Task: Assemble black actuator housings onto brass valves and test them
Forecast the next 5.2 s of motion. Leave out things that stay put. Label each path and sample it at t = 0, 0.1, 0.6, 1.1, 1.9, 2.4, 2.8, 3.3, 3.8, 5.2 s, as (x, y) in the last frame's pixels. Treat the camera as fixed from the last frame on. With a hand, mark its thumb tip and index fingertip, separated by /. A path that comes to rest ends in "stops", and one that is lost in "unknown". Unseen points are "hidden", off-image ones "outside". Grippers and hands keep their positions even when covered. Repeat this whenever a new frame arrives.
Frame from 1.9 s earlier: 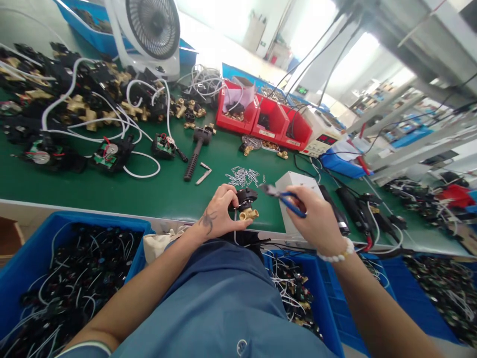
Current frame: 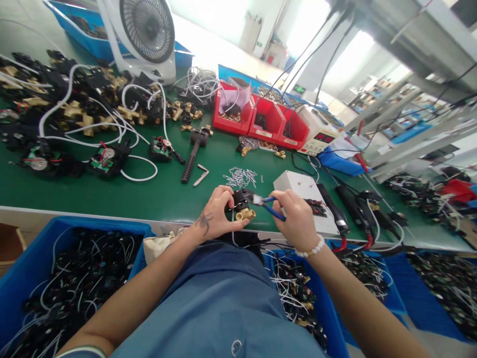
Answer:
blue-handled pliers: (267, 205) (261, 209) (253, 206) stops
black actuator with brass valve attached: (243, 204) (244, 203) (239, 198) (255, 214) (246, 216) (252, 223) (254, 224) (255, 226) (253, 226) (252, 221)
left hand: (245, 219)/(231, 208) (246, 220)/(231, 209) (242, 217)/(228, 205) (267, 242)/(258, 225) (247, 214)/(241, 202) (259, 224)/(249, 205) (245, 204)/(256, 203) (247, 208)/(253, 204) (256, 219)/(248, 203) (257, 225)/(238, 183)
right hand: (275, 204)/(266, 198) (270, 212)/(260, 205) (253, 202)/(258, 181) (262, 214)/(261, 189) (295, 175)/(300, 173) (295, 179)/(296, 179) (300, 176)/(298, 179) (301, 170)/(302, 182) stops

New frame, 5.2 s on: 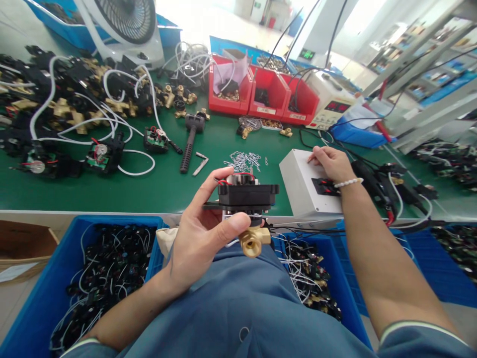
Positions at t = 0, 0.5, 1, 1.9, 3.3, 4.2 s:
black actuator with brass valve attached: (249, 207) (246, 200) (239, 203) (238, 207) (239, 205) (239, 201)
left hand: (252, 210)/(232, 167) (245, 202)/(227, 162) (215, 188)/(233, 179) (216, 186)/(252, 191) (216, 188)/(246, 178) (214, 185)/(247, 179)

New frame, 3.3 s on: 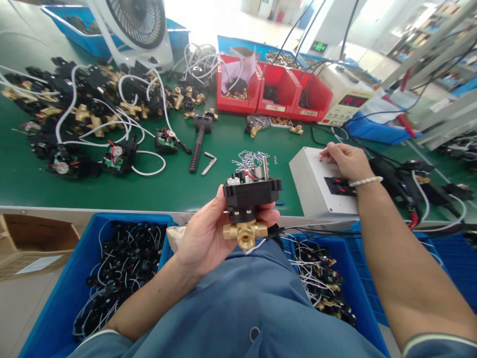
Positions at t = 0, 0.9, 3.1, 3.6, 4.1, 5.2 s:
black actuator with brass valve attached: (248, 205) (248, 201) hidden hidden (253, 203) (258, 204)

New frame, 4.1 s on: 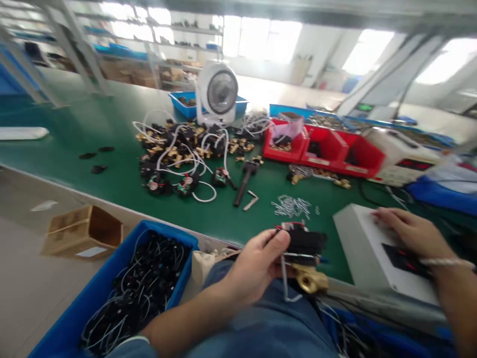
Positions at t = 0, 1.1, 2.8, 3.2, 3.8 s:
black actuator with brass valve attached: (303, 255) (307, 257) hidden outside outside
white test lead with black connector: hidden (305, 286) (396, 346) stops

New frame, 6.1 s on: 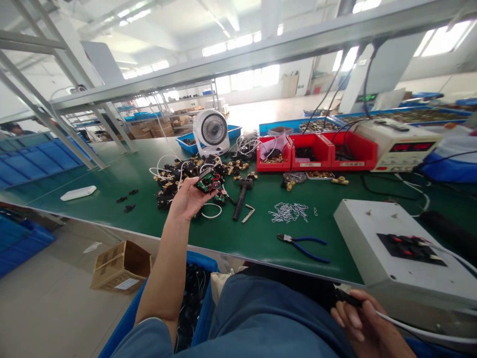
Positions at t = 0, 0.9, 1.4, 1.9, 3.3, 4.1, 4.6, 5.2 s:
black actuator housing with white cable: (208, 182) (259, 251) (261, 243) (261, 243) (261, 243) (261, 243) (270, 243) (276, 235)
white test lead with black connector: (349, 298) (393, 297) (374, 320) (417, 326) outside outside (365, 338) (365, 338)
left hand: (198, 177)/(202, 173) (265, 236)/(270, 243) (374, 301)/(363, 265) (387, 316)/(413, 325) (385, 322)/(401, 315) (326, 277)/(313, 252) (279, 251)/(266, 227) (287, 253)/(272, 221)
right hand: (363, 298)/(348, 292) (409, 311)/(398, 307) (339, 312)/(327, 293) (336, 300)/(332, 305) outside (400, 355)/outside (408, 208)/(403, 203) (371, 208)/(367, 217)

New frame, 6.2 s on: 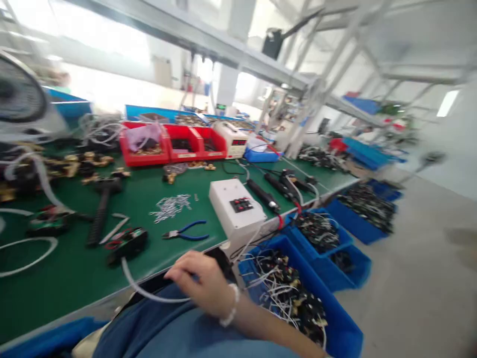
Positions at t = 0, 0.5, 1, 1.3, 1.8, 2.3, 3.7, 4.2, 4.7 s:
black actuator housing with white cable: (127, 245) (127, 245) (127, 245) (127, 245) (127, 245) (127, 245) (156, 241) (168, 230) (179, 237)
brass valve with black collar: hidden hidden (188, 254) (185, 268) (182, 274) (171, 289) (163, 278) (174, 257) (189, 269)

